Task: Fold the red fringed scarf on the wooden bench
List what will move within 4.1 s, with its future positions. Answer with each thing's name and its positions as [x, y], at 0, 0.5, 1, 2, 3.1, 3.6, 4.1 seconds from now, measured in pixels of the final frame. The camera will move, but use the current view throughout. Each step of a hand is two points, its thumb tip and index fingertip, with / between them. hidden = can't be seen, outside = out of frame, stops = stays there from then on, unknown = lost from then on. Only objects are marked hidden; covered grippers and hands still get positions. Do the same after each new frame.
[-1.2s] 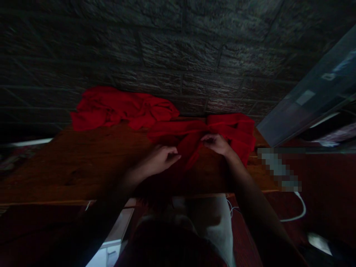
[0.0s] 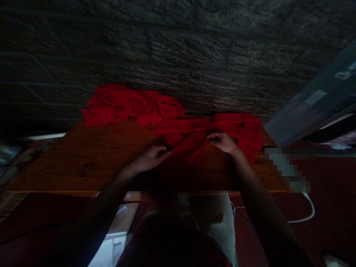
left hand: [173, 154]/[170, 158] [179, 151]/[177, 148] [174, 175]/[175, 169] [175, 177]/[178, 175] [168, 169]/[167, 162] [162, 167]/[163, 165] [186, 167]/[181, 148]
right hand: [208, 141]/[206, 140] [208, 142]/[206, 140] [197, 153]/[193, 148] [192, 160]/[188, 160] [195, 164]/[186, 163] [193, 163]/[187, 162] [208, 144]/[203, 139]

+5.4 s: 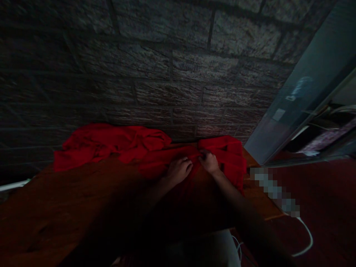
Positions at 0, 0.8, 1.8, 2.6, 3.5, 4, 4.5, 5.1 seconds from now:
left hand: [192, 164]/[192, 165] [185, 155]/[185, 154] [184, 159]/[186, 158] [197, 169]/[194, 169] stops
right hand: [200, 157]/[199, 151] [198, 156]/[199, 149] [203, 157]/[202, 158] stops

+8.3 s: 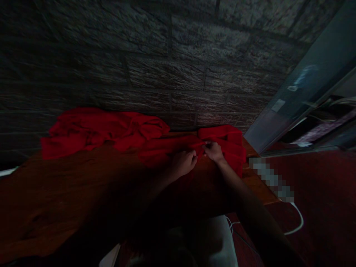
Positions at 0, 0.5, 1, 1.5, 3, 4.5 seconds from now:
red fringed scarf: [195, 146] [195, 146] [190, 147] [190, 146] [188, 150] [177, 150]
left hand: [195, 158]/[194, 158] [197, 158]/[195, 159] [158, 150]/[156, 145] [144, 154]/[143, 142] [139, 157]/[141, 147] [162, 151]/[163, 140]

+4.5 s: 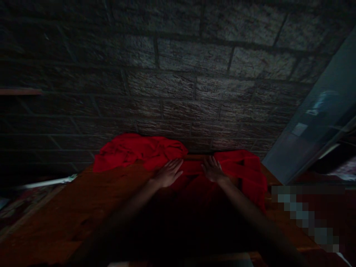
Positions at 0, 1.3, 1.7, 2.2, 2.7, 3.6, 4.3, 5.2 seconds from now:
red fringed scarf: [196, 170] [204, 171] [203, 170] [200, 172] [195, 173] [189, 175] [192, 174] [214, 168]
left hand: [183, 170]/[184, 160] [171, 167]/[169, 164] [179, 170]/[179, 170] [182, 176]/[179, 176] [184, 176]/[187, 165] [179, 172]/[183, 167] [180, 173]/[183, 173] [185, 169]/[184, 170]

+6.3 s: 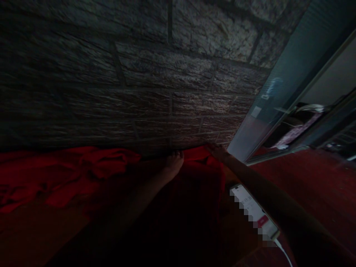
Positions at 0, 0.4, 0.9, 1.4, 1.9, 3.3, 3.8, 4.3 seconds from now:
red fringed scarf: [188, 169] [188, 169] [188, 172] [192, 172] [195, 173] [191, 171] [198, 179] [197, 190]
left hand: [179, 158]/[182, 153] [178, 157]/[181, 150] [179, 159]/[182, 151] [191, 160]/[186, 149] [189, 161]/[195, 152] [183, 156]/[180, 155] [196, 171]/[196, 156] [201, 181]/[201, 173]
right hand: [213, 151]/[204, 146] [217, 151]/[213, 141] [222, 156]/[216, 149] [221, 152]/[218, 146] [218, 157]/[210, 147] [218, 151]/[219, 151] [208, 173]/[212, 160] [204, 187]/[208, 172]

